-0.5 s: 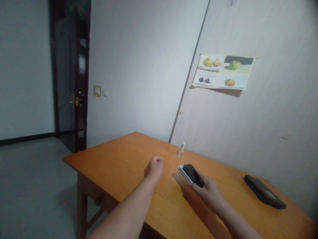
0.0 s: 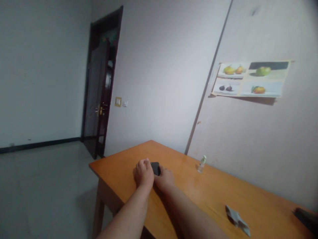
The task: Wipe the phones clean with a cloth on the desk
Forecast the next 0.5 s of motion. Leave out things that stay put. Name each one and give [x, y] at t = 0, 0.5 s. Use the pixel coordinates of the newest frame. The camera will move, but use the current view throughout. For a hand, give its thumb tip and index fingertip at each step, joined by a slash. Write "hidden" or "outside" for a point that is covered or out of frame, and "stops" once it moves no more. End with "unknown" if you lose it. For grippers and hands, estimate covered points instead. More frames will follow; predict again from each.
black phone: [156, 167] [164, 165]
right hand: [153, 174]/[158, 167] [161, 169]/[168, 166]

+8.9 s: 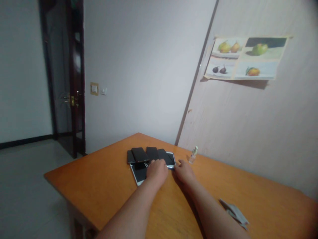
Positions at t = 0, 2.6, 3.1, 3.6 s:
left hand: [165, 166]/[165, 168] [181, 178]/[177, 177] [179, 165]/[173, 164] [170, 161]/[171, 163]

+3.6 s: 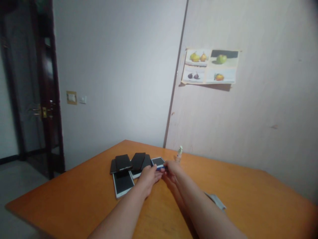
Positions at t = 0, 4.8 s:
white smartphone: [158, 163] [218, 201]
blue phone case: [160, 168] [218, 227]
left hand: [157, 164]/[159, 167] [212, 179]/[209, 184]

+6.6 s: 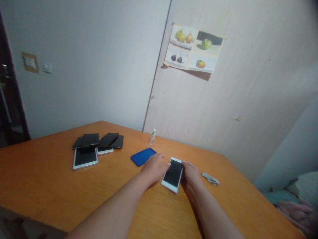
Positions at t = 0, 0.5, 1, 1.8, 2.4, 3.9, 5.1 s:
small grey cloth: [210, 179] [210, 179] [210, 179] [193, 171] [178, 165] [176, 166] [176, 169]
white smartphone: [173, 175] [172, 171] [169, 171] [169, 171] [168, 173] [169, 171] [164, 172]
left hand: [168, 164]/[165, 158] [173, 185]/[173, 172] [170, 183]/[171, 173] [173, 178]/[170, 172] [175, 168]/[175, 157] [170, 183]/[168, 167] [162, 184]/[154, 170]
right hand: [181, 160]/[182, 164] [175, 164]/[176, 166] [175, 165]/[176, 164] unknown

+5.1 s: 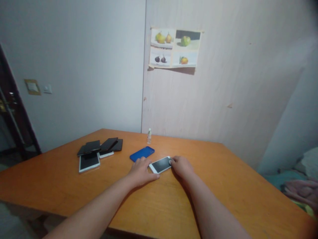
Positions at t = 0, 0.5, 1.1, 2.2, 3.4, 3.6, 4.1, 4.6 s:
small grey cloth: [171, 161] [156, 168] [156, 167] hidden [152, 169] [168, 162] [165, 166] [171, 165]
right hand: [171, 161]/[170, 163] [158, 169]/[156, 170] [157, 167]/[156, 167] [160, 166]/[158, 162] [157, 171]/[154, 167] [167, 166]/[166, 163] [165, 168]/[163, 168] [168, 166]/[167, 170]

